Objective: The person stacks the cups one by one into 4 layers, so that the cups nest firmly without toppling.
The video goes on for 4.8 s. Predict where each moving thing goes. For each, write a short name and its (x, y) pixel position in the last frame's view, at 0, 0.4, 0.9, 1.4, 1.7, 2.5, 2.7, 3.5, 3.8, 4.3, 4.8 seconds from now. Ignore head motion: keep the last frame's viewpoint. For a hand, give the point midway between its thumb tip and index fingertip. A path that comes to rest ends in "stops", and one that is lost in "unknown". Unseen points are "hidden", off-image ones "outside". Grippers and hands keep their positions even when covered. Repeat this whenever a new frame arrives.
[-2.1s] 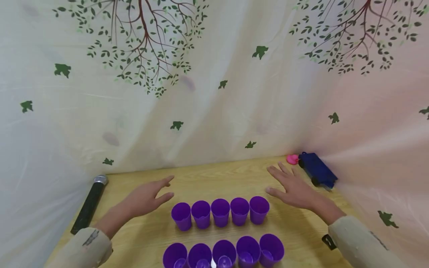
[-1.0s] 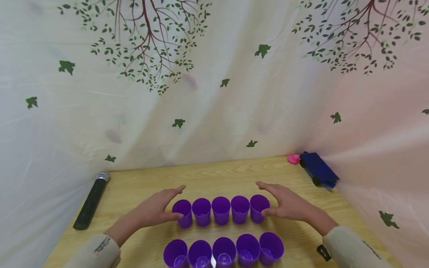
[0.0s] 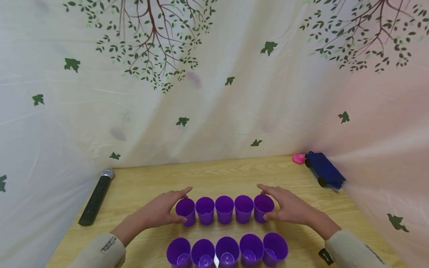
purple plastic cup: (186, 211) (185, 211) (181, 204) (188, 191) (197, 190) (202, 185) (204, 184) (211, 183) stops
purple plastic cup: (263, 208) (263, 207) (266, 201) (259, 187) (251, 183) (239, 182) (238, 182) (233, 182) stops
left hand: (190, 203) (189, 202) (185, 196) (192, 183) (201, 182) (206, 178) (209, 177) (215, 176) (217, 175) stops
right hand: (261, 200) (260, 199) (262, 193) (257, 180) (249, 175) (238, 173) (236, 173) (231, 173) stops

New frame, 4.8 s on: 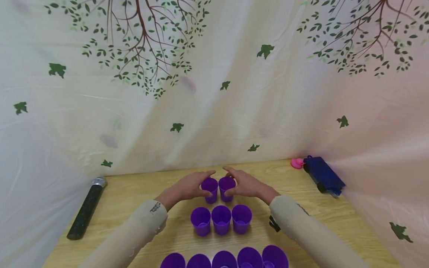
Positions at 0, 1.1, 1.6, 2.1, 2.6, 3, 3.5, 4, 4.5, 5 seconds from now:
left hand: (215, 183) (215, 182) (215, 183) (214, 182) (202, 178) (197, 192) (200, 209) (203, 211) stops
right hand: (224, 179) (225, 179) (225, 179) (225, 178) (236, 173) (243, 189) (242, 205) (240, 209) stops

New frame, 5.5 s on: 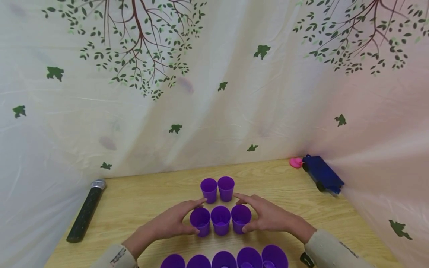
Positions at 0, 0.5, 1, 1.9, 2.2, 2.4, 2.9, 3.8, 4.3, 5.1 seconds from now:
purple plastic cup: (200, 221) (200, 221) (200, 221) (200, 221) (200, 222) (201, 221) (200, 220) (196, 218) (193, 216) (191, 214)
left hand: (204, 214) (204, 214) (204, 215) (204, 216) (204, 216) (205, 215) (203, 214) (199, 212) (196, 210) (195, 209)

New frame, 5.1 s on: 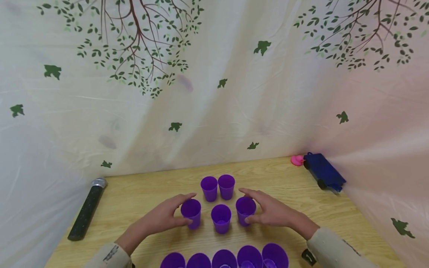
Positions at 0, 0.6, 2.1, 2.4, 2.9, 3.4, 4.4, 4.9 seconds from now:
purple plastic cup: (245, 211) (246, 208) (248, 204) (249, 203) (250, 202) (251, 201) (253, 199) (254, 197)
right hand: (242, 203) (243, 201) (245, 197) (246, 196) (246, 196) (248, 195) (250, 192) (252, 191)

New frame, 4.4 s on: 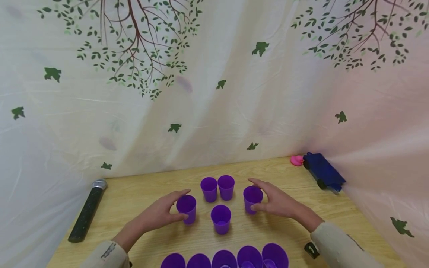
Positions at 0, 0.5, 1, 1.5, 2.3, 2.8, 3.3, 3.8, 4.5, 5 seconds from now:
purple plastic cup: (186, 208) (187, 207) (187, 205) (187, 203) (188, 201) (188, 200) (187, 200) (188, 199) (189, 197) (189, 196)
purple plastic cup: (253, 199) (253, 198) (253, 196) (253, 194) (252, 192) stops
right hand: (250, 192) (251, 191) (251, 190) (251, 188) (250, 186) (250, 185) stops

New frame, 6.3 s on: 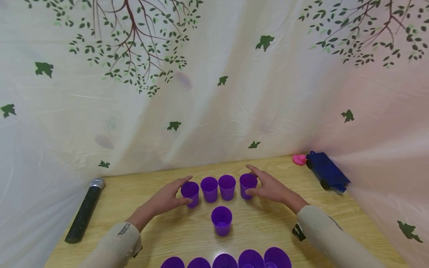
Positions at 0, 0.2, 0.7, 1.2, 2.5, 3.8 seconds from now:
left hand: (193, 188) (193, 188) (193, 187) (194, 186) (195, 185) (180, 181)

